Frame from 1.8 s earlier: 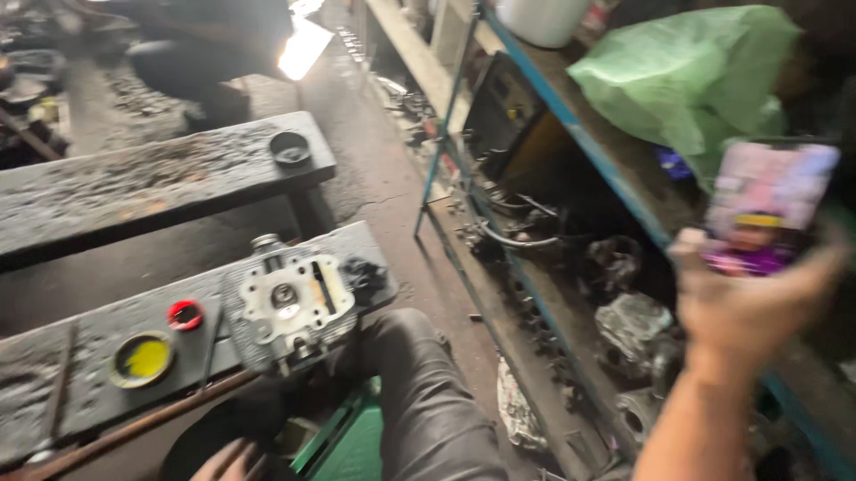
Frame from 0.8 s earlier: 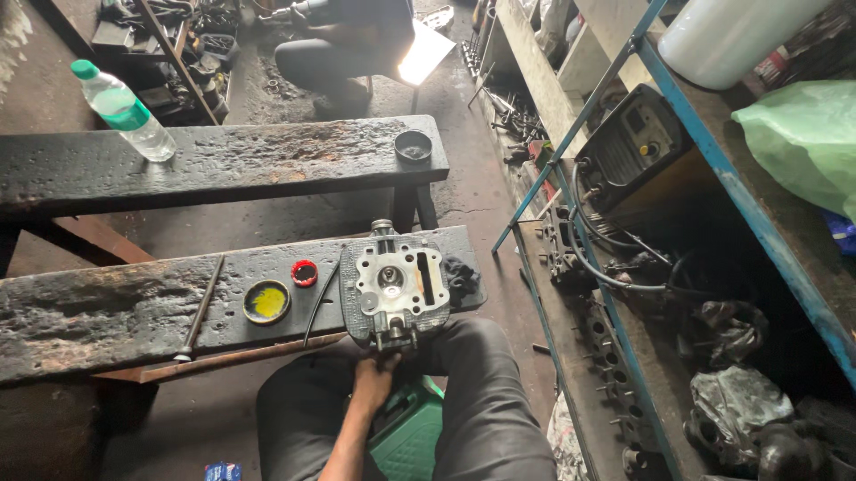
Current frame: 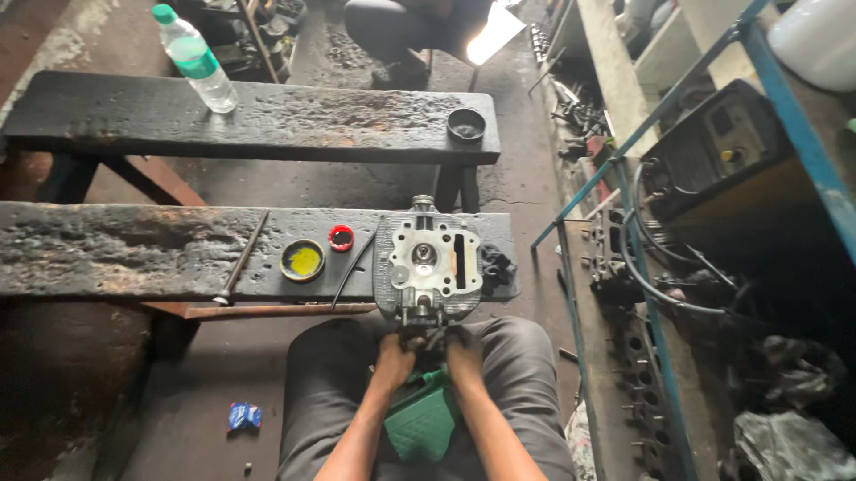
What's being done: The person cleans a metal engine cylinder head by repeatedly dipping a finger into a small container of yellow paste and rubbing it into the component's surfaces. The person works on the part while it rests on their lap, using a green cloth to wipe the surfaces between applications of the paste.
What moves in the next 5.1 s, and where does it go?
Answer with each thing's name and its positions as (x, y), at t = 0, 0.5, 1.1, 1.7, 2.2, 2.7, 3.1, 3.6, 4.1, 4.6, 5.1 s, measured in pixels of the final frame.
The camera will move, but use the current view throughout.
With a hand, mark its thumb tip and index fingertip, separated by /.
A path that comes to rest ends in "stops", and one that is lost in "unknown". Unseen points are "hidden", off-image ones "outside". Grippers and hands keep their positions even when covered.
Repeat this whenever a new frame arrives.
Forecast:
engine valve with round silver head: (424, 269) (410, 280) (410, 284) (407, 291) (408, 292) (415, 293) (417, 278) stops
left hand: (423, 338)/(417, 332) (410, 339)/(397, 332) (395, 361)/(398, 359) (393, 349)/(402, 355) (396, 346)/(403, 348) (401, 350)/(403, 359) (367, 336)/(367, 332) (323, 289)/(308, 252) (321, 289)/(311, 254) (322, 285)/(308, 259) (398, 291)/(410, 263)
right hand: (452, 332)/(448, 328) (408, 348)/(396, 349) (414, 302)/(402, 304) (408, 346)/(394, 346) (415, 333)/(400, 323) (407, 342)/(397, 340) (424, 311)/(418, 308) (435, 338)/(431, 332) (412, 343)/(412, 336) stops

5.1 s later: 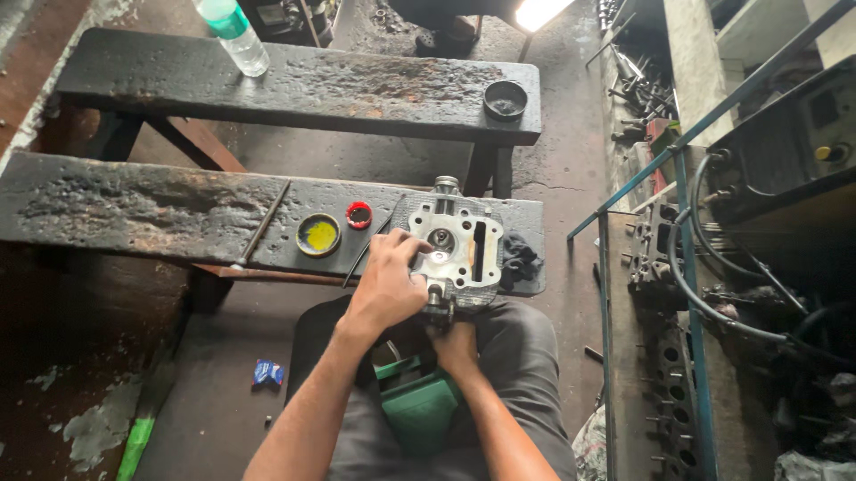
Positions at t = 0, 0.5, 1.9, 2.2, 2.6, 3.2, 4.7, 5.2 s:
engine valve with round silver head: (439, 257) (436, 252) (434, 252) (434, 255) (434, 256) (440, 259) (441, 263) (442, 274)
left hand: (413, 277)/(429, 248) (418, 276)/(428, 248) (420, 288)/(425, 248) (397, 281)/(396, 238) (418, 322)/(413, 319) (436, 326)/(429, 318) (422, 330)/(433, 336) (422, 328)/(432, 339)
right hand: (427, 325)/(432, 315) (431, 322)/(429, 314) (428, 323)/(429, 307) (432, 330)/(428, 308) (427, 325)/(432, 313) (446, 333)/(445, 325) (452, 283)/(440, 286) (442, 315)/(426, 320)

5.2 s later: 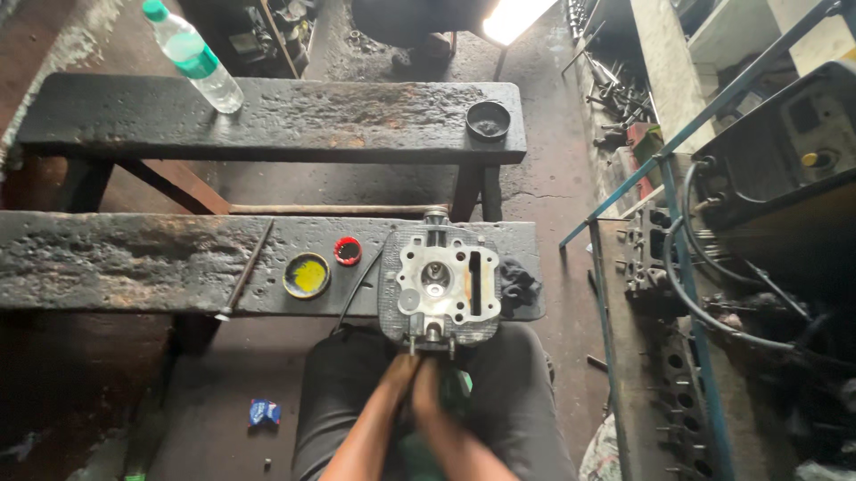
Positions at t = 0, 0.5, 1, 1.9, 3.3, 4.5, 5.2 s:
left hand: (419, 349)/(430, 358) (424, 351)/(428, 350) (420, 350)/(428, 356) (420, 360)/(429, 363) (428, 351)/(433, 350) (334, 295)/(317, 264) (332, 297)/(315, 268)
right hand: (438, 333)/(422, 339) (434, 335)/(421, 337) (441, 314)/(430, 315) (441, 314)/(428, 316) (437, 321)/(430, 318) (437, 348)/(436, 343) (429, 352)/(430, 339)

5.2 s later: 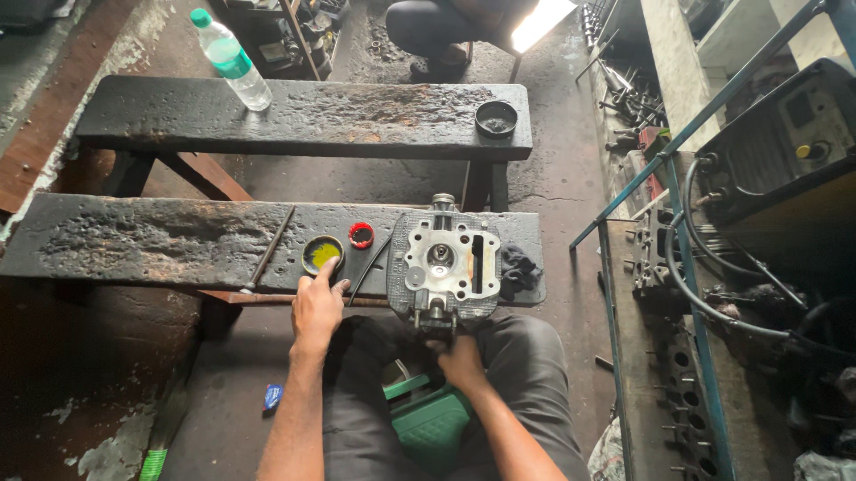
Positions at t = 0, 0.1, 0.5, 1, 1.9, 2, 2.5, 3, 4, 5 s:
left hand: (347, 284)/(333, 257) (346, 284)/(332, 258) (345, 280)/(327, 258) (409, 297)/(419, 260) (414, 296)/(426, 261) (409, 294)/(426, 262) (411, 290)/(423, 259) (399, 331)/(396, 321) (429, 333)/(436, 340) (423, 357)/(433, 353)
right hand: (434, 343)/(435, 331) (434, 344)/(438, 331) (432, 344)/(433, 338) (430, 345)/(431, 332) (436, 346)/(427, 333) (434, 348)/(427, 334) (426, 338)/(430, 325) (430, 343)/(429, 330) (428, 340)/(423, 339) (448, 303)/(441, 305)

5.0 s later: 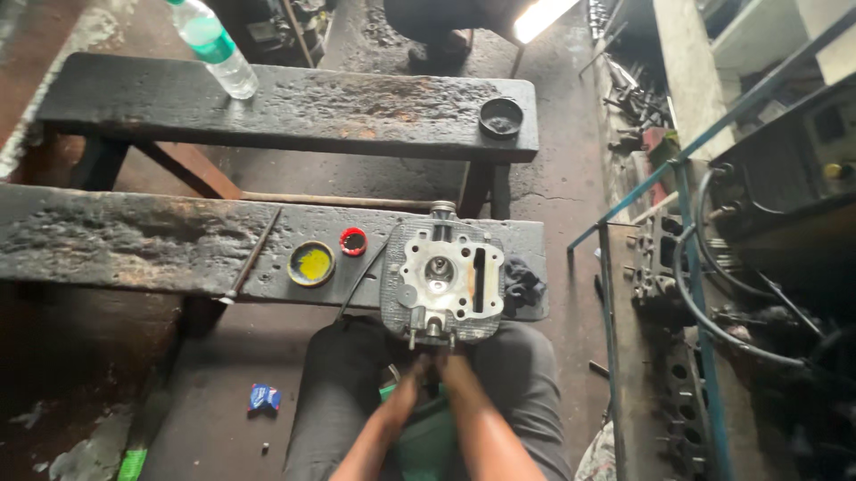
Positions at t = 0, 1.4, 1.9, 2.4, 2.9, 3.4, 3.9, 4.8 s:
left hand: (421, 362)/(431, 356) (422, 351)/(429, 357) (422, 348)/(428, 350) (418, 358)/(427, 363) (419, 356)/(423, 359) (421, 354)/(431, 357) (323, 302)/(302, 281) (338, 290)/(324, 256)
right hand: (446, 303)/(438, 303) (440, 332)/(432, 333) (421, 352)/(416, 350) (416, 358)/(412, 356) (418, 346)/(416, 344) (423, 336)/(421, 333) (453, 335)/(451, 331) (435, 349)/(432, 349)

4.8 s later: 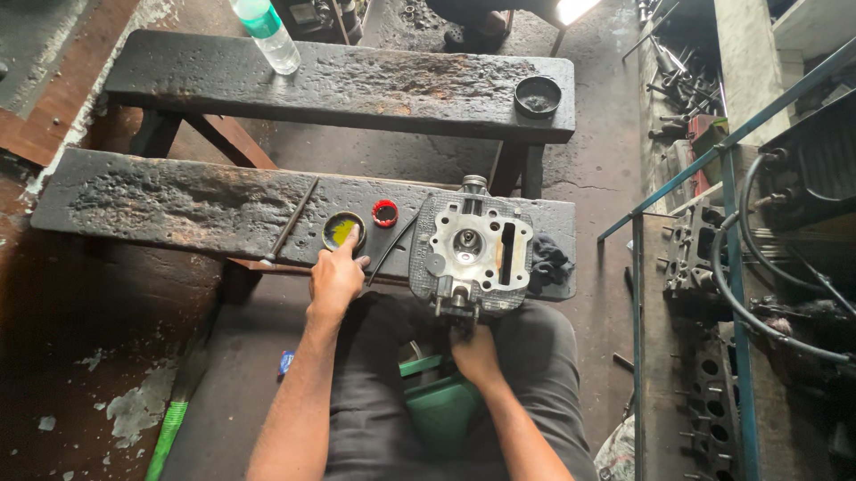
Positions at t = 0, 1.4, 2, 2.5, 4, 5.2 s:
left hand: (367, 260)/(356, 225) (365, 260)/(350, 236) (380, 275)/(376, 246) (442, 292)/(453, 252) (445, 299)/(452, 252) (455, 304)/(454, 254)
right hand: (455, 328)/(452, 328) (443, 325)/(450, 314) (451, 326)/(453, 312) (447, 326)/(454, 307) (454, 330)/(454, 317) (452, 318)/(456, 300)

